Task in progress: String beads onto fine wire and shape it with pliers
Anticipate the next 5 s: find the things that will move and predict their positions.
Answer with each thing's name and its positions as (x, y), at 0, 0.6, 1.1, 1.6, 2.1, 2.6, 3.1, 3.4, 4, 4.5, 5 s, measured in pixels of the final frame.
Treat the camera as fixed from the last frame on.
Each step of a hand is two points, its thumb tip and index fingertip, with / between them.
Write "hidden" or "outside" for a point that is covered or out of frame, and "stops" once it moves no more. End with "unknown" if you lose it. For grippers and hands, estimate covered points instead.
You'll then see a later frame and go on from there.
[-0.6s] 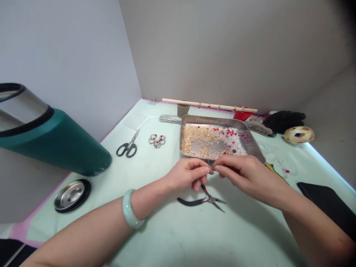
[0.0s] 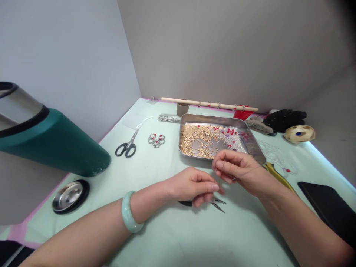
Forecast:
fine wire with beads: (217, 180) (210, 161) (208, 159) (207, 169) (204, 162) (203, 162) (204, 167) (209, 167) (207, 162) (212, 169) (219, 186)
left hand: (218, 188)/(224, 196) (207, 162)/(210, 171) (205, 158)/(210, 167) (210, 164)/(218, 173) (205, 156)/(204, 171) (203, 156)/(199, 171) (207, 159)/(205, 164) (213, 166)/(213, 169) (207, 160)/(212, 169) (214, 172)/(214, 179) (222, 190)/(225, 202)
right hand: (215, 162)/(216, 169) (223, 155)/(222, 162) (217, 160)/(212, 157) (214, 157)/(216, 164) (206, 162)/(209, 177) (204, 166)/(208, 182) (204, 165)/(209, 176) (214, 156)/(214, 167) (215, 160)/(211, 166) (215, 158)/(207, 159) (215, 169)/(216, 174)

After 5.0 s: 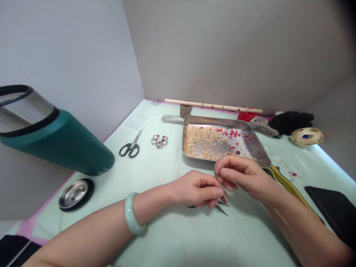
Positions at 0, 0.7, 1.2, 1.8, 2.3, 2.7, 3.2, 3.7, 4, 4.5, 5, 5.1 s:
fine wire with beads: (222, 188) (217, 179) (214, 175) (213, 173) (217, 168) stops
left hand: (225, 192)/(228, 204) (221, 181)/(222, 189) (215, 170)/(214, 177) (213, 169)/(213, 178) (211, 164)/(219, 172) (212, 165)/(220, 174) (210, 166)/(216, 176) stops
right hand: (218, 171)/(219, 176) (221, 155)/(223, 162) (223, 156)/(220, 159) (216, 154)/(217, 158) (228, 145)/(227, 146) (230, 147)/(228, 144) (234, 141)/(229, 145) (235, 141)/(231, 146) stops

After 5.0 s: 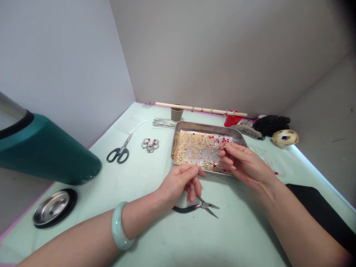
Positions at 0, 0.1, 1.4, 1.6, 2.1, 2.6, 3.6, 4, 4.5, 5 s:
fine wire with beads: (206, 171) (206, 171) (207, 172) (206, 172) (204, 171) (197, 165) (206, 173) (210, 183) (197, 165) (206, 175)
left hand: (199, 167)/(205, 177) (199, 168)/(205, 178) (201, 168)/(207, 176) (201, 168)/(208, 175) (202, 169)/(206, 176) (193, 161)/(198, 165) (207, 178)/(211, 186) (210, 188)/(213, 199) (199, 165)/(202, 176) (205, 177)/(208, 190)
right hand: (223, 144)/(221, 149) (224, 145)/(221, 149) (225, 146)/(216, 149) (216, 155)/(212, 158) (213, 156)/(210, 161) (204, 167)/(201, 170) (208, 167)/(214, 182) (205, 164)/(211, 178) (210, 165)/(204, 168) (212, 159)/(205, 161)

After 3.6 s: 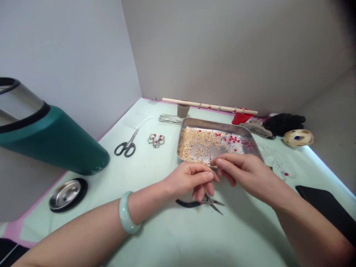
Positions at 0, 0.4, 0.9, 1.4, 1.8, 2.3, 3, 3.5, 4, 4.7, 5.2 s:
fine wire with beads: (213, 170) (217, 179) (205, 161) (213, 171) (219, 188) (218, 179) (199, 172) (201, 165) (203, 163) (200, 165) (197, 163)
left hand: (214, 175)/(217, 182) (217, 184)/(220, 195) (207, 160)/(209, 172) (212, 173)/(215, 186) (217, 191)/(221, 206) (218, 183)/(223, 196) (201, 163)/(209, 177) (200, 155)/(213, 171) (204, 156)/(211, 167) (201, 153)/(207, 165) (200, 153)/(205, 162)
right hand: (216, 163)/(221, 179) (213, 161)/(218, 174) (218, 161)/(212, 164) (220, 155)/(213, 157) (218, 171)/(222, 181) (213, 162)/(213, 168) (212, 156)/(206, 163) (213, 157)/(212, 162) (216, 155)/(214, 162) (200, 174)/(209, 190) (204, 163)/(207, 174)

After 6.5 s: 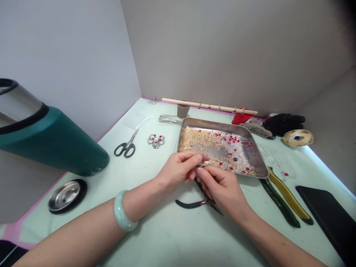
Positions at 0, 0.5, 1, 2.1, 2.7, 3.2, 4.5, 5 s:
fine wire with beads: (199, 166) (203, 182) (204, 186) (204, 187) (213, 179) stops
left hand: (203, 155)/(208, 163) (208, 170)/(210, 178) (213, 177)/(212, 184) (212, 176)/(212, 184) (214, 184)/(215, 191) (214, 183)/(215, 191) (215, 185)/(215, 193) (216, 185)/(216, 195)
right hand: (198, 170)/(197, 184) (241, 145)/(238, 152) (235, 156)/(231, 157) (231, 151)/(230, 153) (223, 149)/(220, 153) (225, 148)/(221, 152) (225, 152)/(221, 151) (227, 151)/(225, 156)

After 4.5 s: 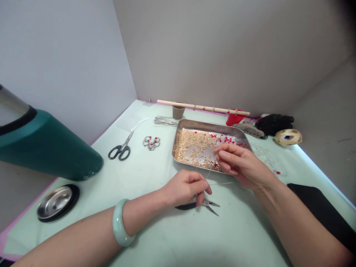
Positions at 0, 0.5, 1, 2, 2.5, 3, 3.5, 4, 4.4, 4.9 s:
fine wire with beads: (209, 180) (209, 181) (209, 179) (209, 176) (202, 164) (203, 167) (204, 166) (203, 172) (203, 167) (213, 176)
left hand: (210, 185)/(210, 194) (211, 186)/(211, 195) (210, 182)/(212, 192) (210, 179)/(217, 181) (200, 162)/(203, 170) (201, 165)/(207, 169) (202, 166)/(209, 173) (202, 176)/(200, 189) (201, 173)/(202, 183) (210, 180)/(212, 193)
right hand: (218, 153)/(215, 152) (220, 152)/(219, 156) (219, 156)/(214, 158) (217, 159)/(216, 162) (210, 165)/(207, 162) (208, 169)/(207, 172) (208, 164)/(208, 169) (208, 169)/(208, 174) (216, 161)/(211, 159) (225, 147)/(222, 153)

